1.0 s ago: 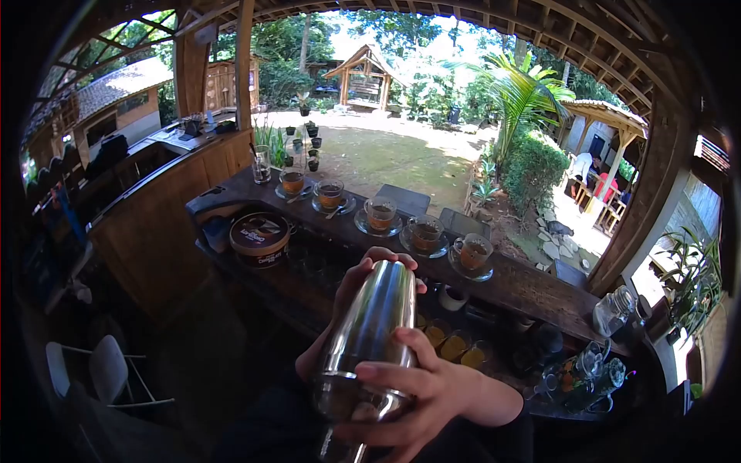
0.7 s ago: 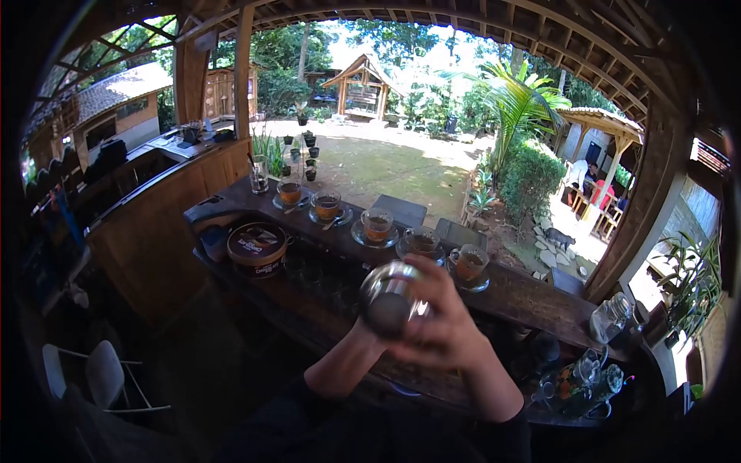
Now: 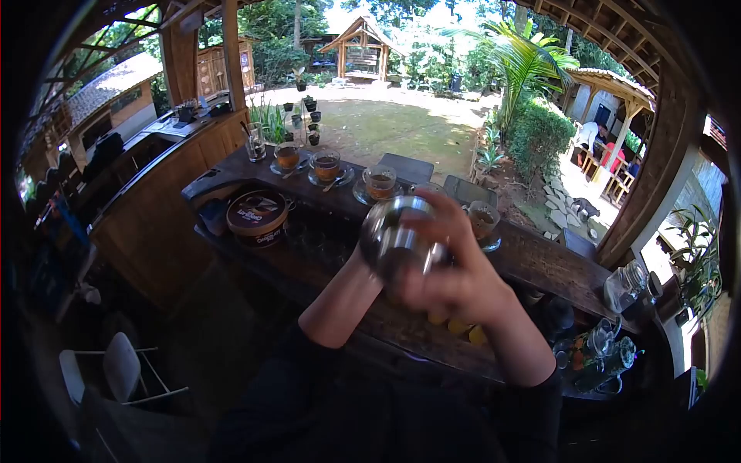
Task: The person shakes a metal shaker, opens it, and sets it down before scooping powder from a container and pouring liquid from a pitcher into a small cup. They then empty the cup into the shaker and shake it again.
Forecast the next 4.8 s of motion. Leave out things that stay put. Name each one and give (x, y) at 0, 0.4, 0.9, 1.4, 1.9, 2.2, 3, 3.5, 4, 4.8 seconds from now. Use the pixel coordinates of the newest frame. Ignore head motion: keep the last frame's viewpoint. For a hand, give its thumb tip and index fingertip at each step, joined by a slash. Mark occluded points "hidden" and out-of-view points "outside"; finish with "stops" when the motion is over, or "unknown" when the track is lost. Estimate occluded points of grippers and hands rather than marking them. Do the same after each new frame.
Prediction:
stainless steel cocktail shaker: (401, 238) (392, 261) (407, 231) (407, 220) (410, 277) (412, 220) (394, 276) (369, 237) (341, 277) (353, 304)
left hand: (396, 197)/(419, 201) (389, 202)/(423, 197) (421, 208)/(441, 211) (401, 200)/(424, 199) (399, 205)/(425, 204) (397, 204)/(421, 201) (382, 217)/(410, 212) (359, 217)/(384, 212) (326, 220)/(357, 213) (337, 230)/(367, 222)
right hand: (397, 313)/(396, 287) (390, 326)/(380, 333) (406, 286)/(403, 251) (402, 283)/(410, 258) (399, 323)/(397, 299) (401, 276)/(406, 230) (389, 318)/(386, 295) (362, 313)/(352, 281) (328, 320)/(307, 309) (366, 364)/(337, 343)

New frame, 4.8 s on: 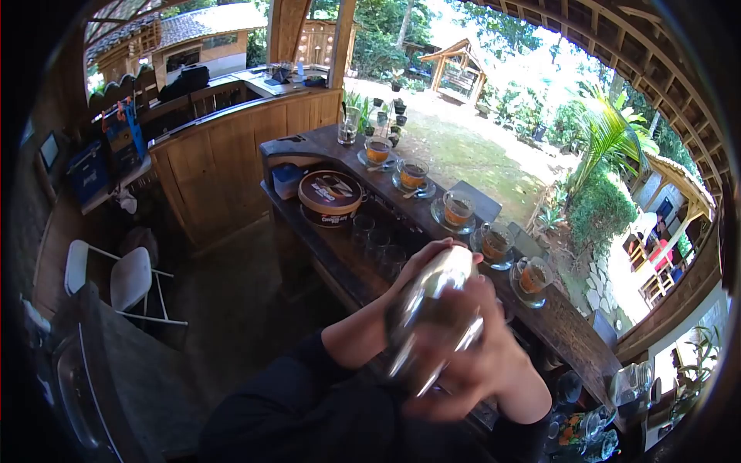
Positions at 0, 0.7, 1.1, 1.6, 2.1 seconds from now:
stainless steel cocktail shaker: (434, 315) (533, 305) (609, 397) outside outside
left hand: (436, 243)/(463, 246) (501, 284)/(517, 293) (587, 362)/(595, 376) (617, 407)/(619, 418) (638, 404)/(638, 421)
right hand: (426, 373)/(425, 347) (497, 354)/(538, 323) (572, 412)/(630, 428) unknown

